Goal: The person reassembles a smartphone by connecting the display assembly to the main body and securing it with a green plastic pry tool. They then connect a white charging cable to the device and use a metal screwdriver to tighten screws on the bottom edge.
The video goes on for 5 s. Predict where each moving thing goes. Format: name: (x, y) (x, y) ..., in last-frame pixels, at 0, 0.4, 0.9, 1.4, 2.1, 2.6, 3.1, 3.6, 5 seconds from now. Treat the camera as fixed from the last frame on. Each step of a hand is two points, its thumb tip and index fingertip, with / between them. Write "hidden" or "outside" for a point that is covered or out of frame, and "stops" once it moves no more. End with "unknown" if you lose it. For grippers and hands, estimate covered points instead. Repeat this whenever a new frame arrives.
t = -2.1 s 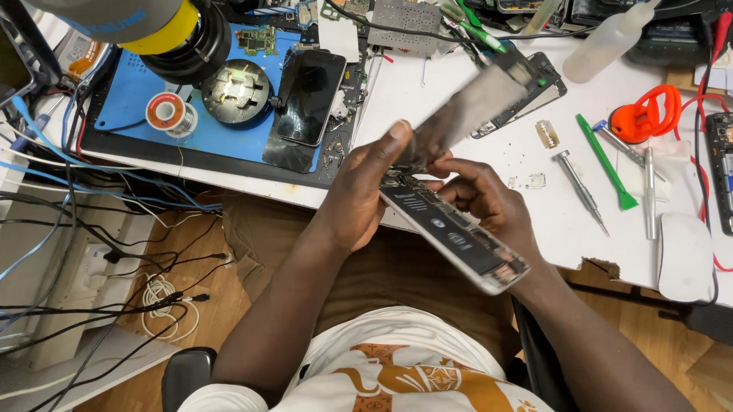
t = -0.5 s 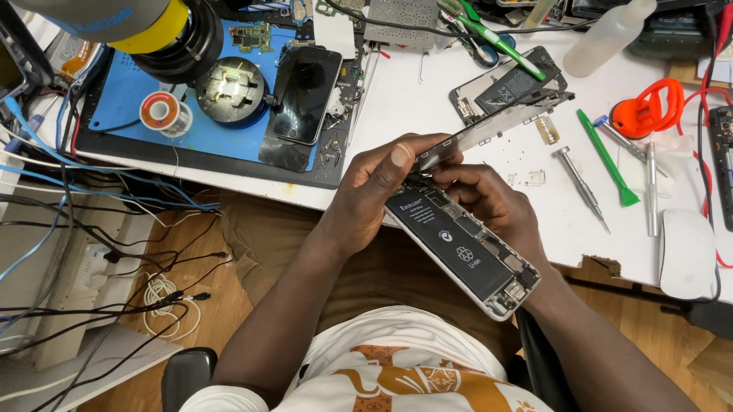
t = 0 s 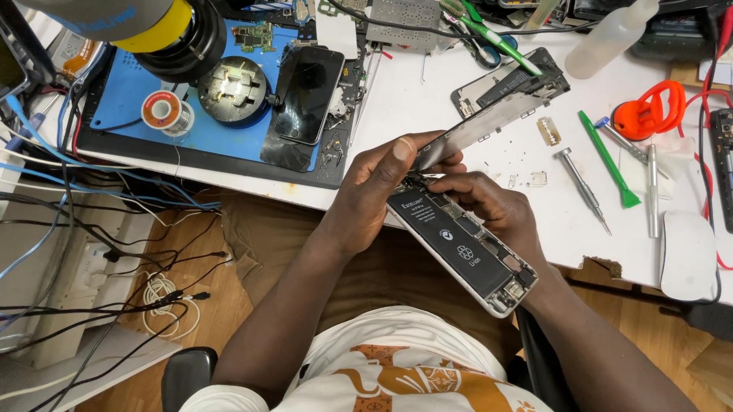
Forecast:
silver smartphone with black display: (458, 238) (459, 235) (465, 243) (450, 249) (452, 247) (452, 248) (457, 251) (445, 256) (448, 260)
left hand: (405, 145)/(452, 131) (405, 144)/(449, 131) (409, 149)/(458, 137) (391, 155)/(442, 142) (399, 154)/(453, 144) (400, 154)/(455, 144) (412, 161)/(463, 149) (398, 157)/(455, 146) (395, 160)/(455, 154)
right hand: (434, 226)/(433, 183) (433, 219)/(435, 180) (443, 231)/(438, 177) (441, 233)/(451, 167) (427, 231)/(425, 185) (424, 224)/(425, 183) (432, 225)/(437, 194) (431, 231)/(438, 191) (430, 227)/(430, 199)

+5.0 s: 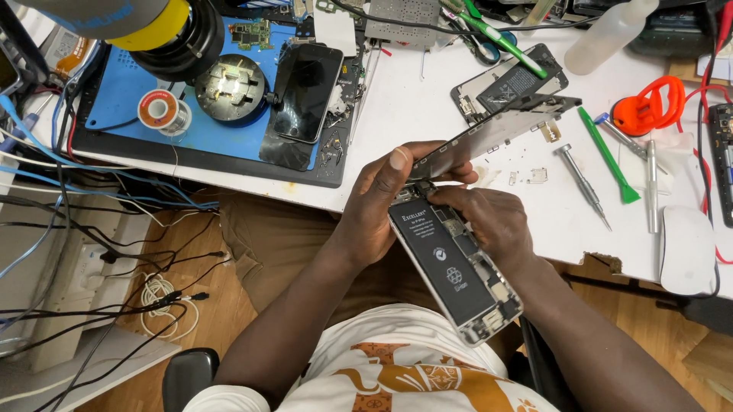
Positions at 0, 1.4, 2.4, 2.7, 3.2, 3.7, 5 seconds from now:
silver smartphone with black display: (451, 257) (438, 220) (451, 224) (437, 206) (445, 213) (440, 201) (431, 209)
left hand: (400, 157)/(459, 151) (338, 247)/(393, 160) (344, 227)/(399, 150) (329, 199)/(388, 134) (340, 213)/(398, 142) (344, 196)/(394, 135) (370, 182)/(409, 136)
right hand: (433, 224)/(433, 196) (480, 206)/(470, 228) (469, 221)/(462, 241) (461, 218)/(456, 237) (459, 224)/(439, 231) (452, 223)/(438, 216) (447, 231)/(448, 236)

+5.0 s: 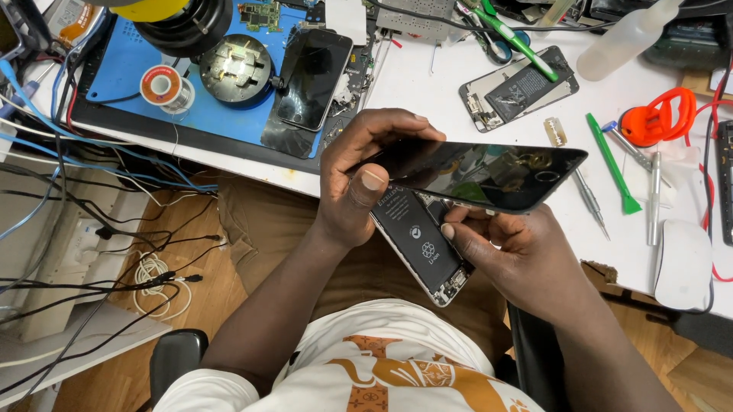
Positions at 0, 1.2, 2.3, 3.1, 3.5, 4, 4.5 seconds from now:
silver smartphone with black display: (435, 206) (420, 215) (410, 204) (430, 181) (433, 176) (440, 181) (447, 188)
green plastic pry tool: (613, 162) (613, 162) (600, 157) (565, 228) (563, 257) (527, 291) (539, 291)
left hand: (376, 173)/(419, 129) (344, 134)/(406, 107) (318, 146)/(388, 113) (296, 177)/(369, 125) (301, 186)/(373, 129) (313, 204)/(385, 135) (309, 211)/(387, 137)
right hand: (449, 229)/(450, 234) (454, 216)/(457, 204) (617, 180)/(622, 178) (491, 221)/(524, 217) (487, 229)/(514, 228) (474, 238)/(500, 246) (487, 242)/(501, 249)

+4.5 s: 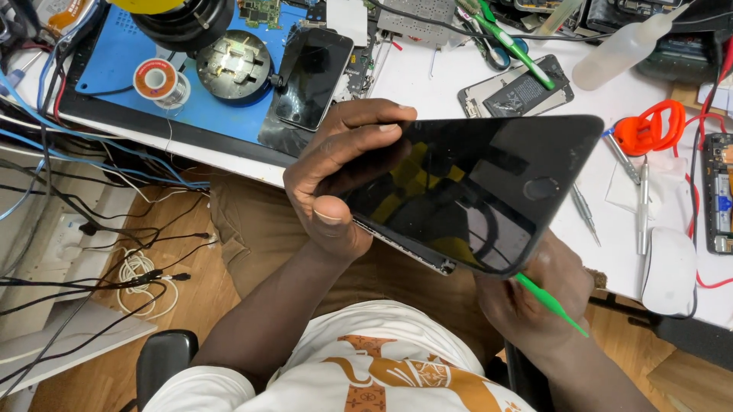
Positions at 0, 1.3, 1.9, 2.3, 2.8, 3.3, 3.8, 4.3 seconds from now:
silver smartphone with black display: (460, 190) (452, 198) (448, 207) (425, 202) (367, 165) (391, 169) (414, 165) (406, 166)
green plastic pry tool: (541, 294) (574, 260) (533, 247) (509, 239) (444, 195) (404, 81) stops
left hand: (323, 210)/(398, 137) (329, 199)/(410, 148) (350, 180)/(430, 156) (335, 145)/(381, 145) (288, 124)/(341, 103) (364, 138)/(374, 107) (246, 202)/(300, 159) (165, 167)/(157, 155)
right hand: (488, 245)/(502, 252) (544, 230)/(529, 229) (445, 231)/(433, 216) (475, 250)/(431, 218) (443, 197)/(447, 156) (400, 178)/(407, 132) (414, 186)/(421, 135) (415, 186)/(421, 135)

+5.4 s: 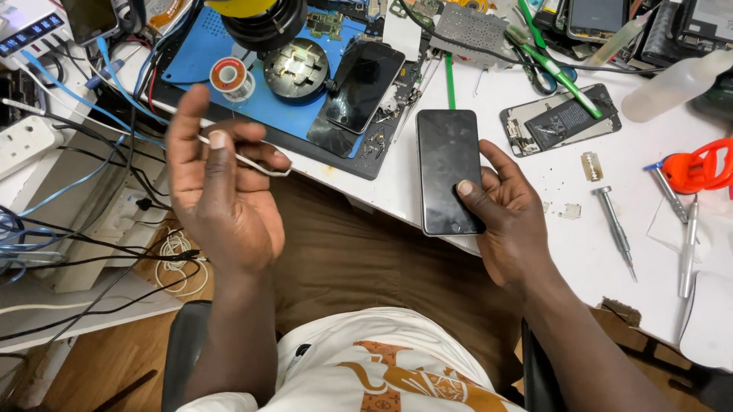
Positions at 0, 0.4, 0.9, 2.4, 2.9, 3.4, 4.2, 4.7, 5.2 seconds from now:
silver smartphone with black display: (450, 172) (429, 166) (423, 177) (423, 177) (423, 177) (423, 177) (423, 177) (423, 177) (452, 165)
white charging cable: (240, 158) (66, 234) (399, 239) (347, 243) (352, 217) (338, 227) (362, 233) (385, 233) (294, 206)
left hand: (219, 136)/(202, 93) (173, 393)/(224, 396) (410, 314)/(496, 385) (30, 80)/(21, 62) (38, 69)/(33, 69) (38, 71)/(30, 67) (44, 58)/(48, 67) (210, 66)/(210, 78) (472, 182)/(453, 113)
right hand: (462, 188)/(479, 142) (429, 199)/(440, 156) (383, 320)/(349, 288) unknown

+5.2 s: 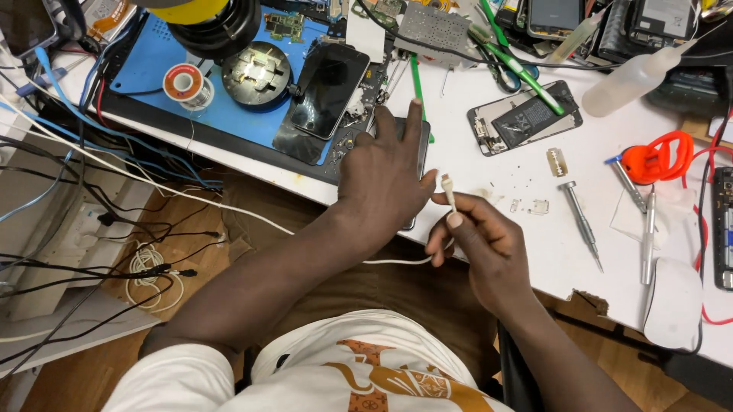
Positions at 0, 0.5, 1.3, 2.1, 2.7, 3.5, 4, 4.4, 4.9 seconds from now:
silver smartphone with black display: (417, 160) (422, 149) (435, 124) (438, 127) (388, 100) (511, 200) (494, 207) (492, 206) (446, 193)
white charging cable: (246, 213) (237, 197) (248, 206) (250, 205) (256, 198) (257, 187) stops
left hand: (436, 176)/(413, 108) (399, 165)/(404, 108) (380, 69)/(459, 54) (382, 81)/(468, 44) (366, 66)/(413, 43) (463, 177)/(453, 212) (509, 211)/(513, 191) (507, 207)/(511, 186) (464, 251)/(473, 221)
right hand: (453, 218)/(431, 202) (457, 205)/(436, 200) (455, 215)/(452, 237) (459, 215)/(443, 236) (403, 274)/(409, 295) (499, 209)/(526, 194) (494, 197)/(495, 195) (496, 201)/(493, 191) (460, 223)/(460, 214)

